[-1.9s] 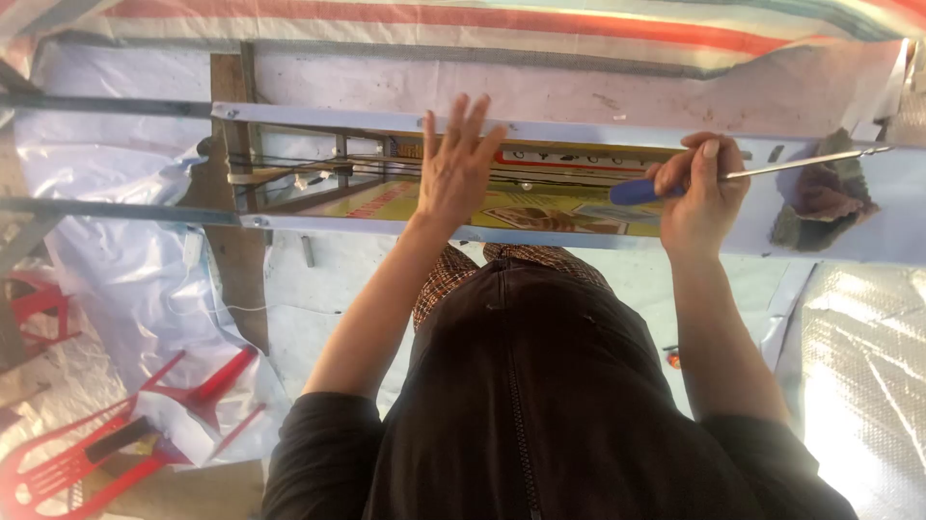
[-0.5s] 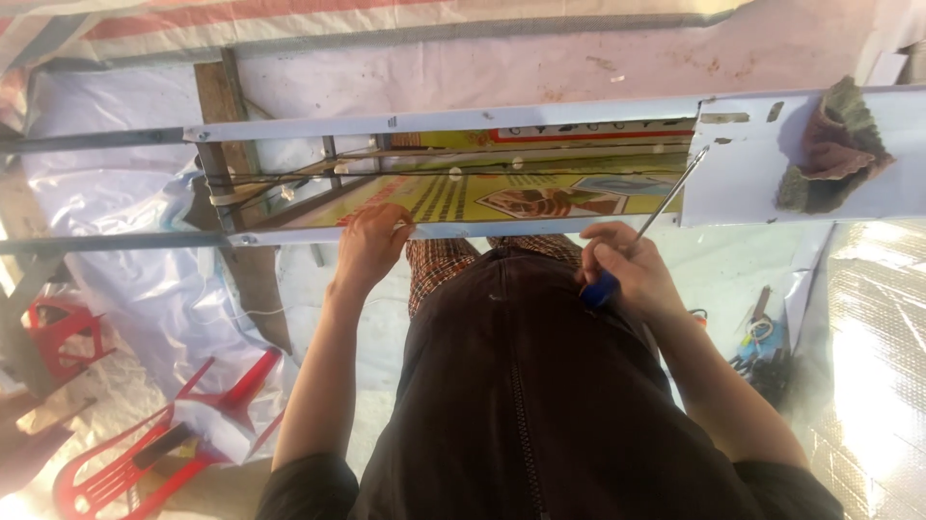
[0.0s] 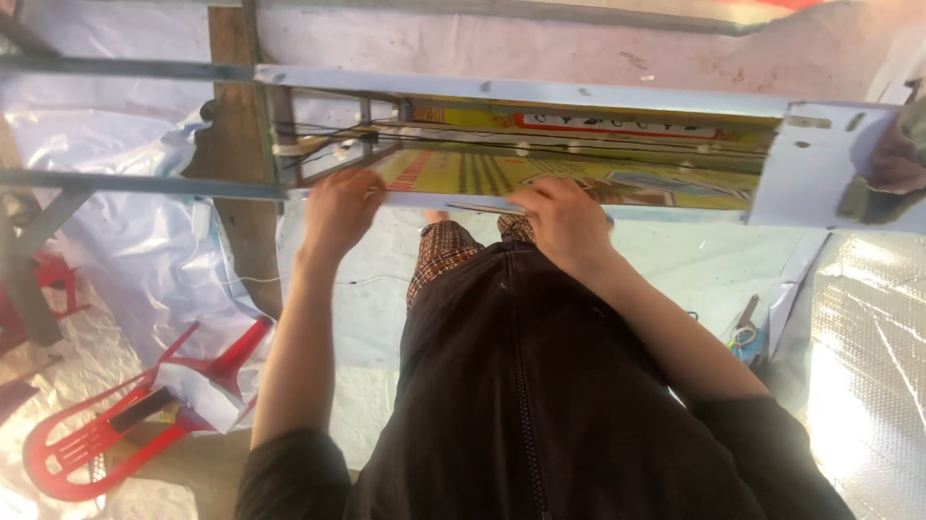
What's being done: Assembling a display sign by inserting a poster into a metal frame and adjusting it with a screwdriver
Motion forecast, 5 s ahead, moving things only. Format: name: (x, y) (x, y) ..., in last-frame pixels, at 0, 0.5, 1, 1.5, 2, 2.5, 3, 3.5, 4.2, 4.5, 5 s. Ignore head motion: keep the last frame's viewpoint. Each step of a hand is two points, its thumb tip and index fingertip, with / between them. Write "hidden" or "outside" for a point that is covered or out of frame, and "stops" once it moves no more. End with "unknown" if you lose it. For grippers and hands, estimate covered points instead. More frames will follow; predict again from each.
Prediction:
blue-handled screwdriver: (532, 215) (500, 179) (524, 174) (532, 233) (514, 243) (506, 224) (396, 198) (390, 173) (403, 161) (461, 177) (455, 181)
left hand: (380, 198)/(379, 190) (464, 207)/(453, 190) (464, 202)/(451, 198) (453, 201)/(438, 204) (405, 189)/(390, 197) (319, 162)/(315, 157) (335, 204)/(327, 189) (353, 187)/(342, 189) (378, 186)/(369, 182) (373, 184)/(367, 185) (408, 199)/(391, 185)
right hand: (529, 210)/(514, 200) (491, 194)/(502, 192) (497, 170)/(499, 164) (519, 212)/(515, 181) (482, 206)/(476, 206) (463, 203)/(472, 172) (393, 200)/(400, 206) (387, 191)/(399, 176) (387, 184)/(410, 188) (447, 180)/(455, 182) (443, 193)/(456, 193)

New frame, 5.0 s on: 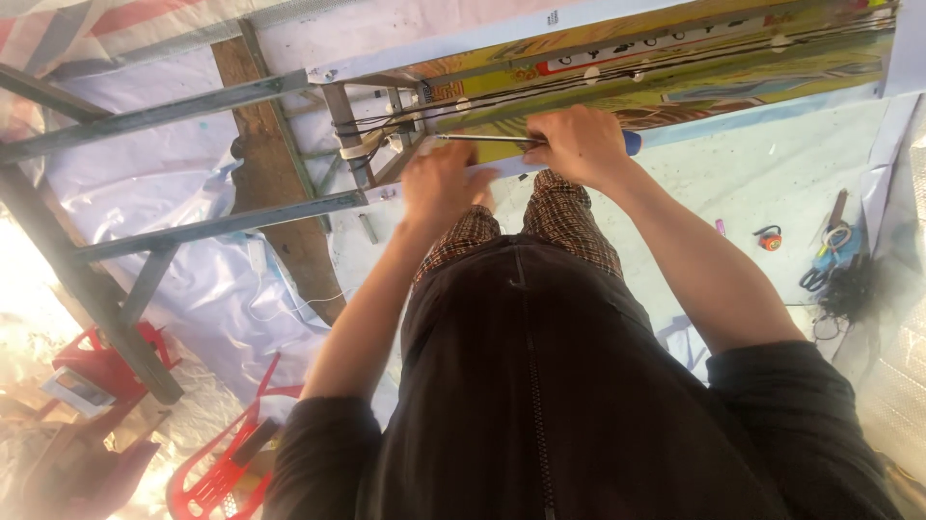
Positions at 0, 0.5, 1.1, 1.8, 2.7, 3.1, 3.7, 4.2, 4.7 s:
blue-handled screwdriver: (538, 140) (552, 106) (654, 221) (789, 127) (694, 128) (708, 127) (755, 103) (799, 74) (830, 81)
left hand: (492, 173)/(470, 164) (510, 161)/(490, 158) (529, 166)/(505, 168) (652, 145)/(631, 139) (611, 140)/(607, 116) (659, 160)/(627, 142) (679, 134)/(658, 119) (690, 124)/(673, 130) (782, 114)/(777, 96)
right hand: (528, 156)/(542, 152) (541, 123)/(551, 129) (631, 207)/(609, 209) (774, 107)/(748, 115) (674, 133)/(686, 126) (686, 148)/(684, 123) (733, 119)/(735, 115) (775, 93)/(788, 99) (810, 117)/(819, 101)

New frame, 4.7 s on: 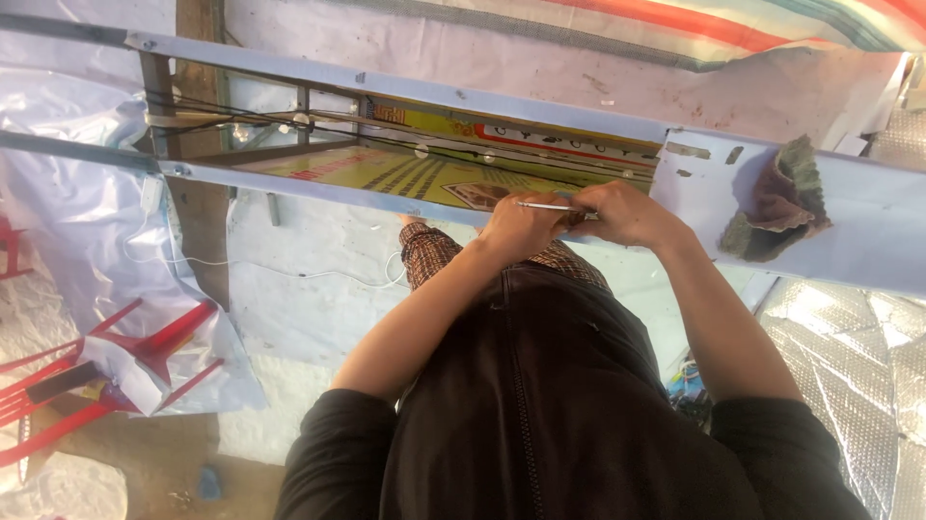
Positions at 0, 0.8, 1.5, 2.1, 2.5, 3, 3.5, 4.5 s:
blue-handled screwdriver: (586, 212) (521, 200) (486, 203) (478, 197) (475, 196) (499, 238) (503, 221) (543, 234)
left hand: (563, 228)/(562, 211) (446, 208)/(442, 199) (461, 207)/(453, 199) (452, 194)/(454, 181) (439, 225)/(439, 206) (447, 215)/(436, 208) (467, 226)/(460, 207) (507, 233)/(505, 208)
right hand: (566, 236)/(578, 226) (492, 224)/(508, 211) (464, 211)/(478, 210) (461, 212)/(464, 210) (457, 213)/(460, 215) (473, 231)/(474, 212) (471, 230)/(473, 203) (514, 233)/(517, 215)

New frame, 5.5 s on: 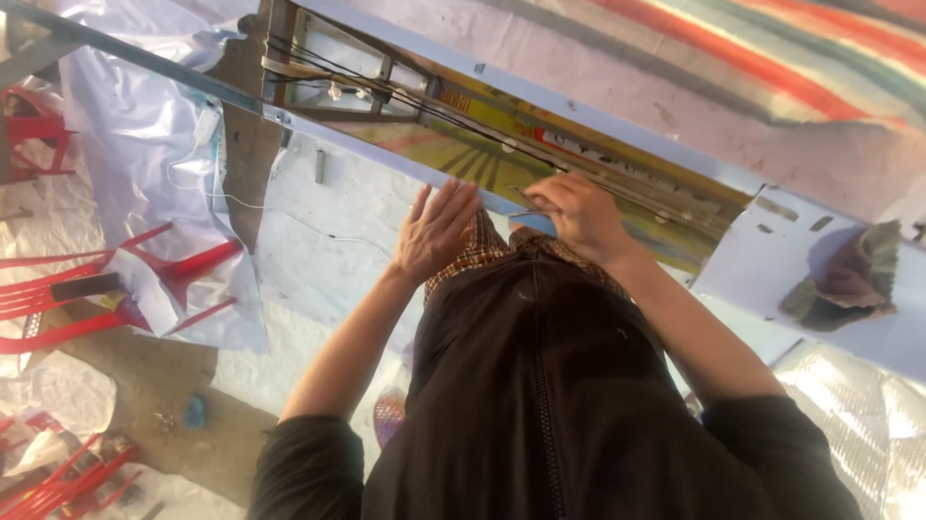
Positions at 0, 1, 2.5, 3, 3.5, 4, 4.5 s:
blue-handled screwdriver: (561, 212) (550, 232) (590, 236) (555, 251) (560, 246) (649, 279) (621, 286)
left hand: (473, 226)/(480, 199) (493, 219)/(478, 195) (517, 213)/(514, 213) (518, 210)/(512, 205) (503, 222)/(517, 210) (519, 220)/(523, 212) (583, 239)/(588, 224)
right hand: (535, 201)/(529, 193) (532, 202)/(532, 196) (567, 211)/(576, 214) (538, 224)/(545, 214) (534, 226)/(546, 211) (644, 247)/(639, 238) (618, 255)/(617, 249)

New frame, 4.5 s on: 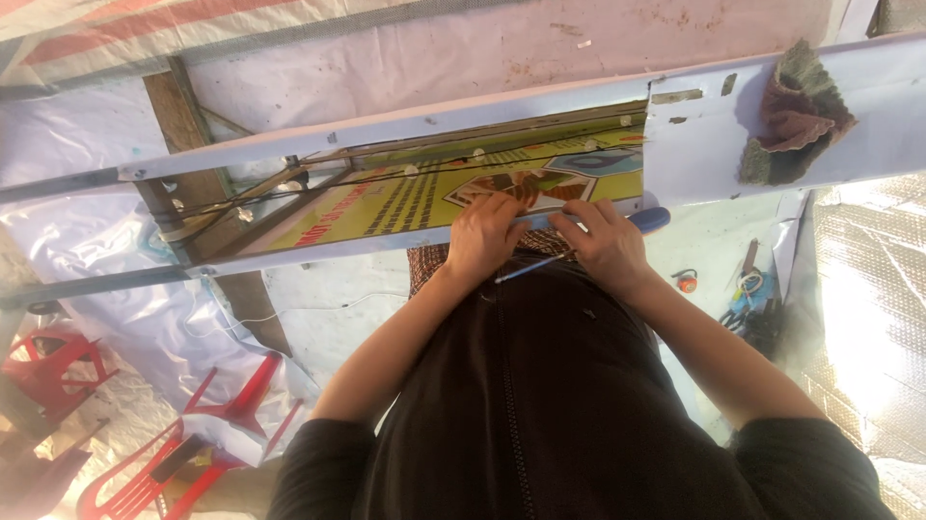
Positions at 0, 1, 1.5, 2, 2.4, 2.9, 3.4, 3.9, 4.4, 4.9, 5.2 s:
blue-handled screwdriver: (582, 248) (587, 231) (741, 100) (740, 111) stops
left hand: (526, 224)/(521, 208) (515, 245)/(505, 216) (541, 234)/(505, 217) (441, 278)/(424, 260) (359, 281)/(325, 273) (335, 250)/(328, 244) (343, 245)/(341, 237) (399, 244)/(399, 232) (410, 239)/(405, 233) (436, 232)/(430, 231) (443, 234)/(433, 232)
right hand: (562, 224)/(557, 219) (576, 228)/(564, 208) (739, 105)/(764, 68) (541, 219)/(532, 206) (431, 254)/(426, 225) (350, 250)/(361, 238) (355, 245)/(369, 239) (442, 230)/(451, 221) (451, 231)/(466, 228) (462, 233)/(476, 221) (476, 232)/(496, 224)

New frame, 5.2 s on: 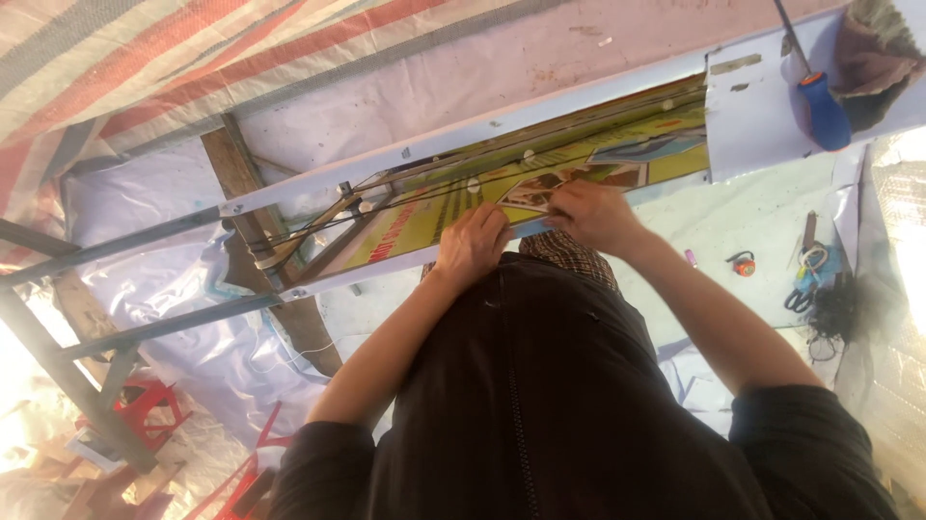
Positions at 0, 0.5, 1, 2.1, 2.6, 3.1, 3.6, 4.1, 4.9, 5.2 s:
left hand: (513, 227)/(503, 226) (526, 222)/(510, 226) (524, 224)/(509, 224) (527, 219)/(519, 225) (526, 219)/(520, 222) (525, 232)/(526, 223) (534, 232)/(527, 222) (564, 221)/(561, 206) (601, 217)/(582, 197) (604, 213)/(580, 202)
right hand: (544, 222)/(562, 212) (543, 220)/(562, 212) (541, 222)/(561, 209) (547, 237)/(542, 222) (540, 235)/(536, 216) (541, 236)/(533, 214) (571, 221)/(567, 207) (575, 223)/(576, 194) (614, 212)/(612, 192) (619, 217)/(615, 183)

